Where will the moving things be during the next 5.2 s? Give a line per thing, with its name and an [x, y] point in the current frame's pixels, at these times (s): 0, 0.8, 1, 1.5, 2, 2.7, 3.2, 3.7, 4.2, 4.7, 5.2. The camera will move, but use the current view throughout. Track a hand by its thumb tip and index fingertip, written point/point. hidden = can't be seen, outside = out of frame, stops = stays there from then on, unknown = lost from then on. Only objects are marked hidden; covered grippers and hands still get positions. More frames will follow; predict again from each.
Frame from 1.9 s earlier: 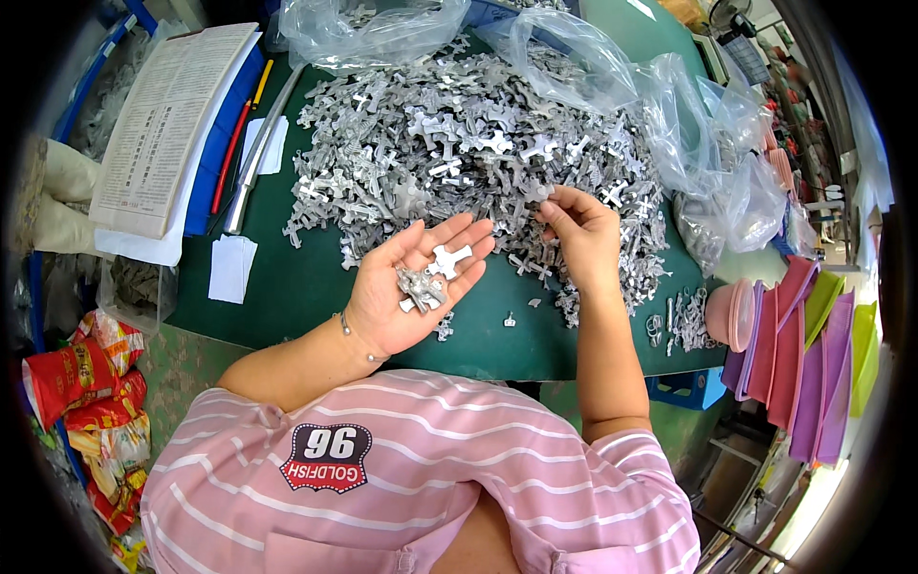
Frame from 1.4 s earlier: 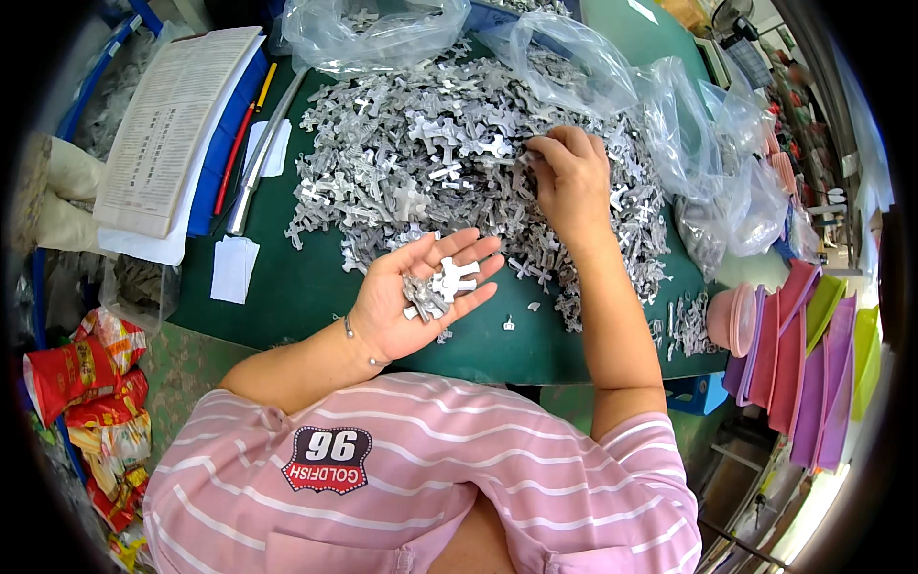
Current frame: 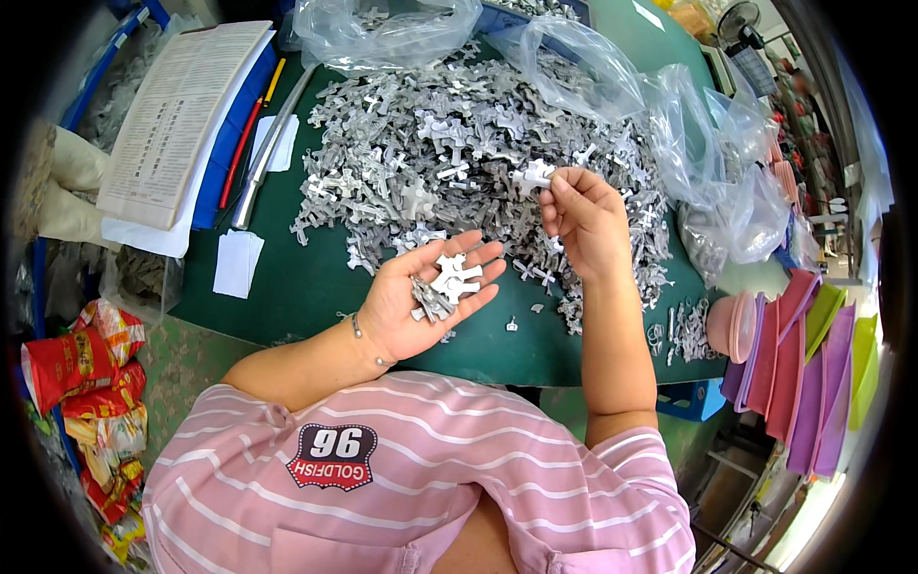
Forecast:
right hand: [554, 180]/[545, 181] [580, 172]/[573, 164] [584, 189]/[574, 180] [536, 198]/[530, 184] [553, 202]/[551, 195] [542, 195]/[539, 176] [587, 161]/[597, 148] [596, 194]/[602, 185] [559, 195]/[560, 186] [610, 159]/[601, 165] [572, 187]/[585, 174]

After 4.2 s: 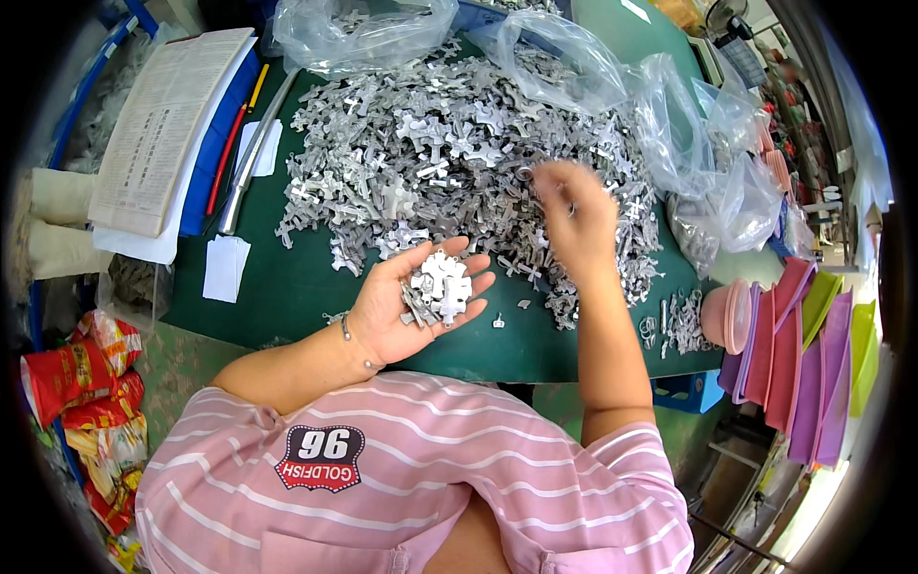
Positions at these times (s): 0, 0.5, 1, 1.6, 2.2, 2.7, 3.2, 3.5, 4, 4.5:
handful of silver metal crosses: [436, 290] [436, 288] [437, 288] [437, 287] [435, 289] [391, 74] hidden hidden hidden hidden
handful of silver metal crosses: hidden hidden hidden hidden hidden hidden hidden hidden [385, 181] [407, 216]
left hand: [425, 243]/[464, 240] [428, 242]/[465, 240] [429, 244]/[465, 242] [425, 242]/[464, 239] [424, 244]/[463, 241] [361, 44]/[394, 36] [413, 104]/[404, 87] [406, 217]/[396, 181] [377, 199]/[375, 161] [395, 226]/[397, 195]
right hand: [542, 190]/[542, 181] [594, 152]/[586, 158] [556, 181]/[569, 168] [560, 164]/[568, 150] [583, 162]/[575, 155] [527, 259]/[523, 248] [485, 242]/[487, 234] [438, 235]/[450, 218] [487, 215]/[483, 203] [508, 201]/[509, 190]

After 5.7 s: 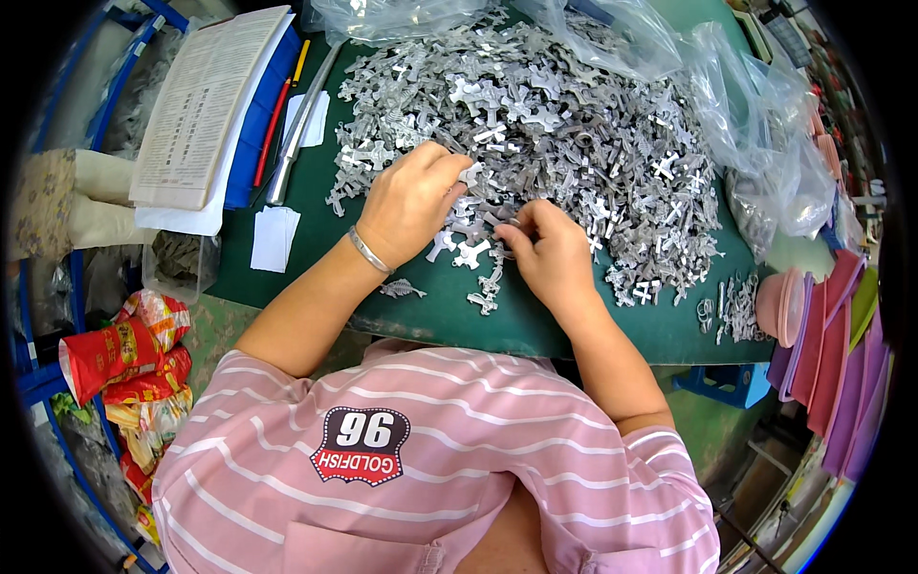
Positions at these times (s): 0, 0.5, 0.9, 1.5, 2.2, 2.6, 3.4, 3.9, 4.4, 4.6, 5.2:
handful of silver metal crosses: hidden hidden [460, 176] hidden hidden [449, 212] hidden hidden [395, 242] [378, 206] [399, 235]
small bunch of silver metal crosses: hidden [534, 225] [584, 252] [575, 257] [564, 263] [574, 251] [582, 243] hidden hidden hidden hidden
left hand: [461, 185]/[464, 163] [461, 188]/[469, 165] [450, 183]/[454, 155] [449, 223]/[460, 195] [442, 210]/[445, 197] [427, 208]/[432, 204] [468, 245]/[471, 235] [470, 233]/[477, 227] [402, 200]/[433, 189] [416, 210]/[412, 205] [447, 252]/[444, 241]
right hand: [506, 228]/[527, 226] [559, 199]/[546, 214] [579, 206]/[572, 213] [519, 239]/[531, 230] [549, 223]/[543, 227] [575, 221]/[568, 223] [572, 226]/[576, 223] [507, 229]/[514, 223] [501, 248]/[503, 241] [478, 266]/[490, 261] [485, 233]/[481, 215]

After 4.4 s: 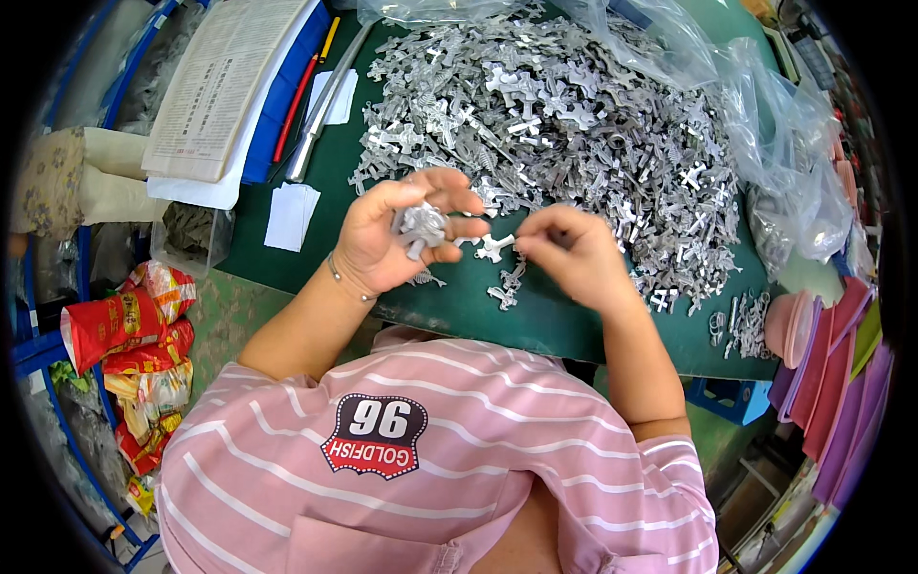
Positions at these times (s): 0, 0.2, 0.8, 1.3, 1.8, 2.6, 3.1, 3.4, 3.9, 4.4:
handful of silver metal crosses: [419, 228] [404, 190] [423, 221] [440, 247] [395, 225] [392, 226] [407, 240] [457, 252] [451, 84] outside
left hand: [430, 186]/[462, 177] [443, 197]/[439, 192] [469, 242]/[467, 231] [451, 220]/[461, 223] [387, 189]/[416, 180] [393, 190]/[410, 189] [434, 203]/[438, 199] [487, 216]/[499, 215] [489, 194]/[526, 208] outside
right hand: [526, 243]/[528, 236] [499, 259]/[512, 255] [511, 226]/[508, 208] [511, 188]/[514, 188] [496, 221]/[499, 208] [509, 217]/[511, 209] [516, 175]/[513, 187] [554, 173]/[540, 193] [472, 247]/[480, 242] [576, 247]/[575, 248]

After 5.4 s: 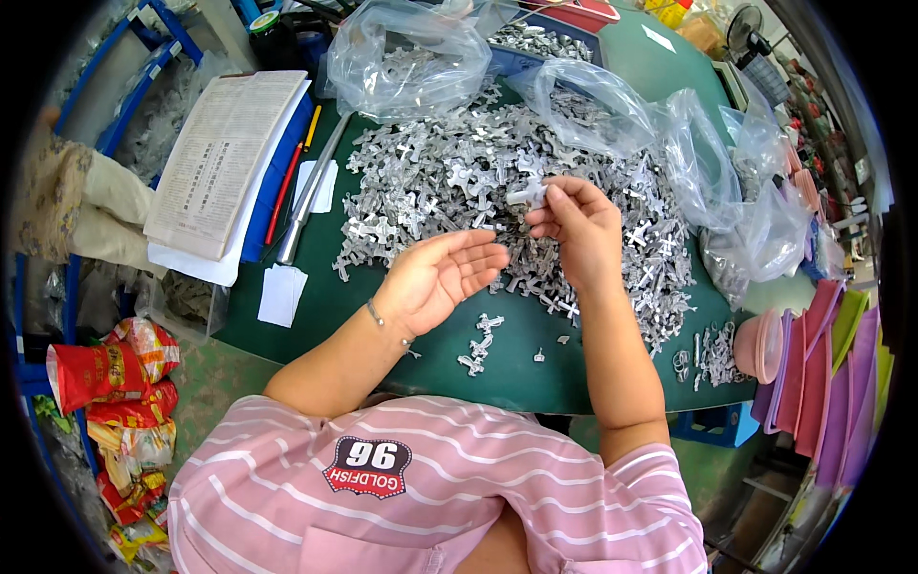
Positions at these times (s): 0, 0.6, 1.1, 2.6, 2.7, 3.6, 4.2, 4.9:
handful of silver metal crosses: hidden [434, 276] hidden hidden hidden [369, 208] [359, 209] [347, 210]
left hand: [462, 231]/[489, 234] [441, 236]/[458, 235] [436, 224]/[439, 216] [449, 150]/[443, 137] [449, 152]/[444, 138] [364, 161]/[372, 158] [416, 138]/[410, 133] [328, 165]/[342, 181]
right hand: [550, 191]/[540, 188] [488, 175]/[497, 163] [534, 175]/[530, 177] [481, 169]/[481, 158] [470, 179]/[471, 164] [479, 151]/[479, 144] [494, 158]/[503, 152] [473, 212]/[472, 196]

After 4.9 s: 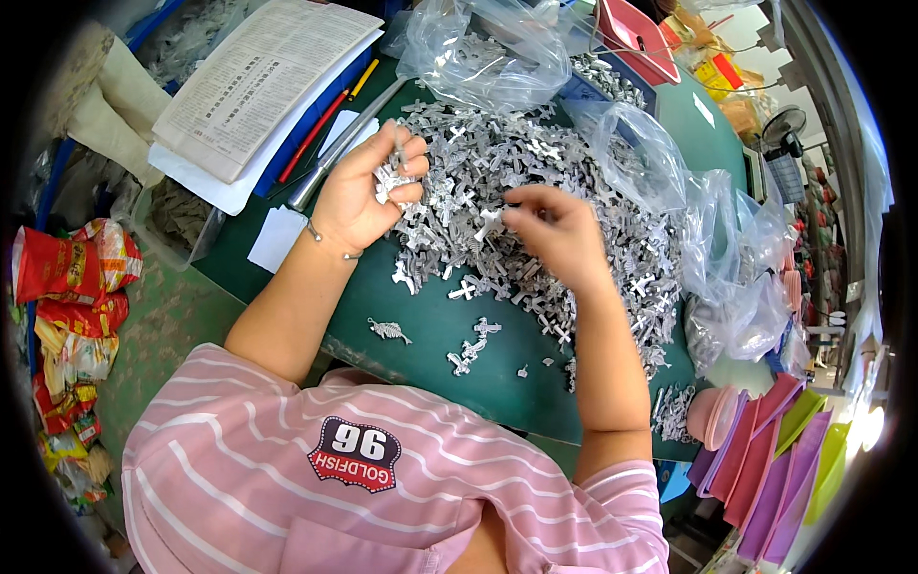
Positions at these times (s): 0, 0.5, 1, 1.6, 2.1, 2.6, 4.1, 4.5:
handful of silver metal crosses: [390, 175] [420, 133] [427, 143] [432, 176] [447, 193] [456, 235] hidden hidden
small bunch of silver metal crosses: hidden [604, 271] [613, 267] [622, 264] [603, 296] [536, 268] hidden hidden
left hand: [386, 122]/[397, 144] [440, 139]/[430, 131] [452, 144]/[446, 136] [452, 183]/[447, 172] [475, 201]/[470, 194] [495, 236]/[498, 238] [440, 210]/[445, 192] [446, 215]/[454, 195]
right hand: [509, 218]/[510, 201] [617, 248]/[617, 231] [607, 236]/[604, 233] [599, 241]/[598, 243] [616, 278]/[622, 265] [518, 267]/[521, 255] [474, 234]/[484, 216] [510, 245]/[514, 239]

